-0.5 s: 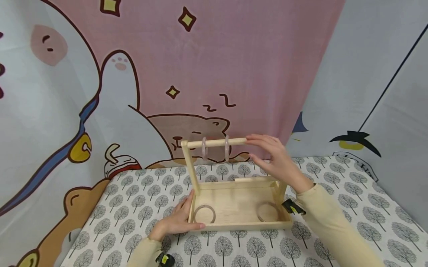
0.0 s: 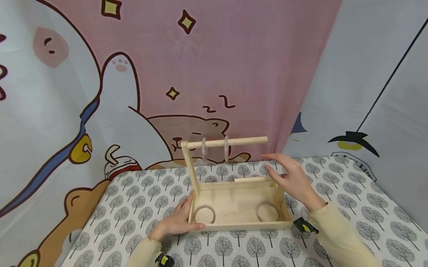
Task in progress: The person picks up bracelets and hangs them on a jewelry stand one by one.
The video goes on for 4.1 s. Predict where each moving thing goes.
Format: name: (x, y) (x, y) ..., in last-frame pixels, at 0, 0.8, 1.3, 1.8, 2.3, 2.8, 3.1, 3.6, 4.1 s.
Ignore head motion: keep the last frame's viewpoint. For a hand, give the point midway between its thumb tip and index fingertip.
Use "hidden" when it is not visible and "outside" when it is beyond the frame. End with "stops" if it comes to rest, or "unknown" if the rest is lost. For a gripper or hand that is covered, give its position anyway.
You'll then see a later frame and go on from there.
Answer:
pale pink translucent bangle: (205, 215) (205, 215) (205, 215) (205, 215) (209, 213) (213, 209) (216, 206) (218, 204) (220, 205)
left hand: (203, 206) (208, 206) (213, 213) (218, 215) (221, 213) (225, 207) stops
right hand: (270, 162) (287, 178) (295, 184) (286, 201) (283, 205) stops

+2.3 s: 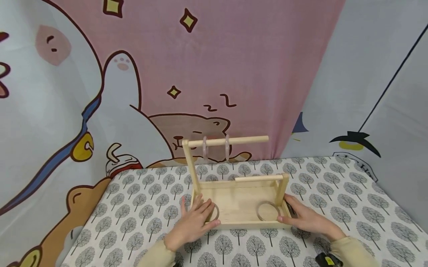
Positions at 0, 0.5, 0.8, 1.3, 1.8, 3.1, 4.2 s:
pale pink translucent bangle: (209, 212) (213, 207) (216, 205) (218, 203) (220, 204) (221, 203) (223, 195)
left hand: (221, 212) (225, 206) (228, 204) (228, 206) (228, 204) (230, 203) (230, 194)

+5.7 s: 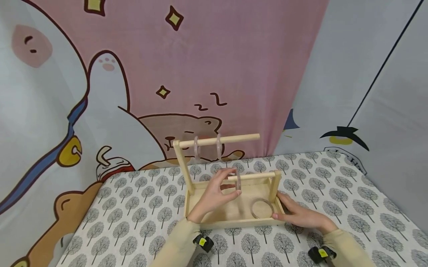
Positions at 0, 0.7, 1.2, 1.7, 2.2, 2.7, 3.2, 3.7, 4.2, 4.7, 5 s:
pale pink translucent bangle: (238, 180) (246, 177) (251, 177) (253, 179) stops
left hand: (243, 181) (251, 176) (258, 178) (259, 180) (260, 180) (262, 180) (259, 180) (250, 179) (241, 180) (241, 188) (245, 194)

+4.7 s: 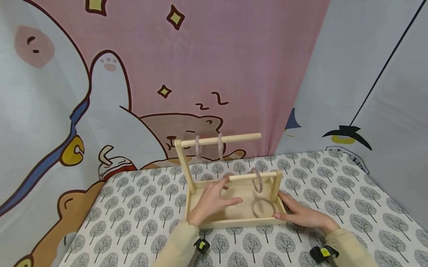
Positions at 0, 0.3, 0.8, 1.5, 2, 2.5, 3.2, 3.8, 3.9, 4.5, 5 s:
pale pink translucent bangle: (263, 209) (263, 209) (263, 209) (263, 209) (263, 209) (262, 209) (247, 207) (241, 208) (241, 208) (232, 207) (224, 205)
left hand: (243, 188) (247, 194) (257, 203) (262, 204) (265, 208) (264, 208) (248, 207) (247, 208) (248, 209) (242, 208) (235, 205)

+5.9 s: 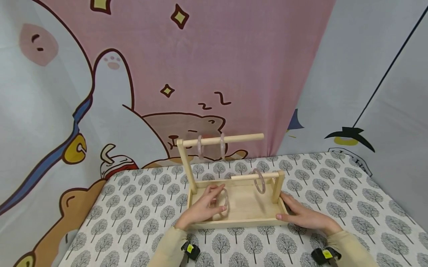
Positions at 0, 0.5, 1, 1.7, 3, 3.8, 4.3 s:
pale pink translucent bangle: (225, 200) (224, 193) (225, 187) (229, 182) (243, 180) stops
left hand: (230, 196) (230, 191) (231, 185) (236, 181) (250, 179) stops

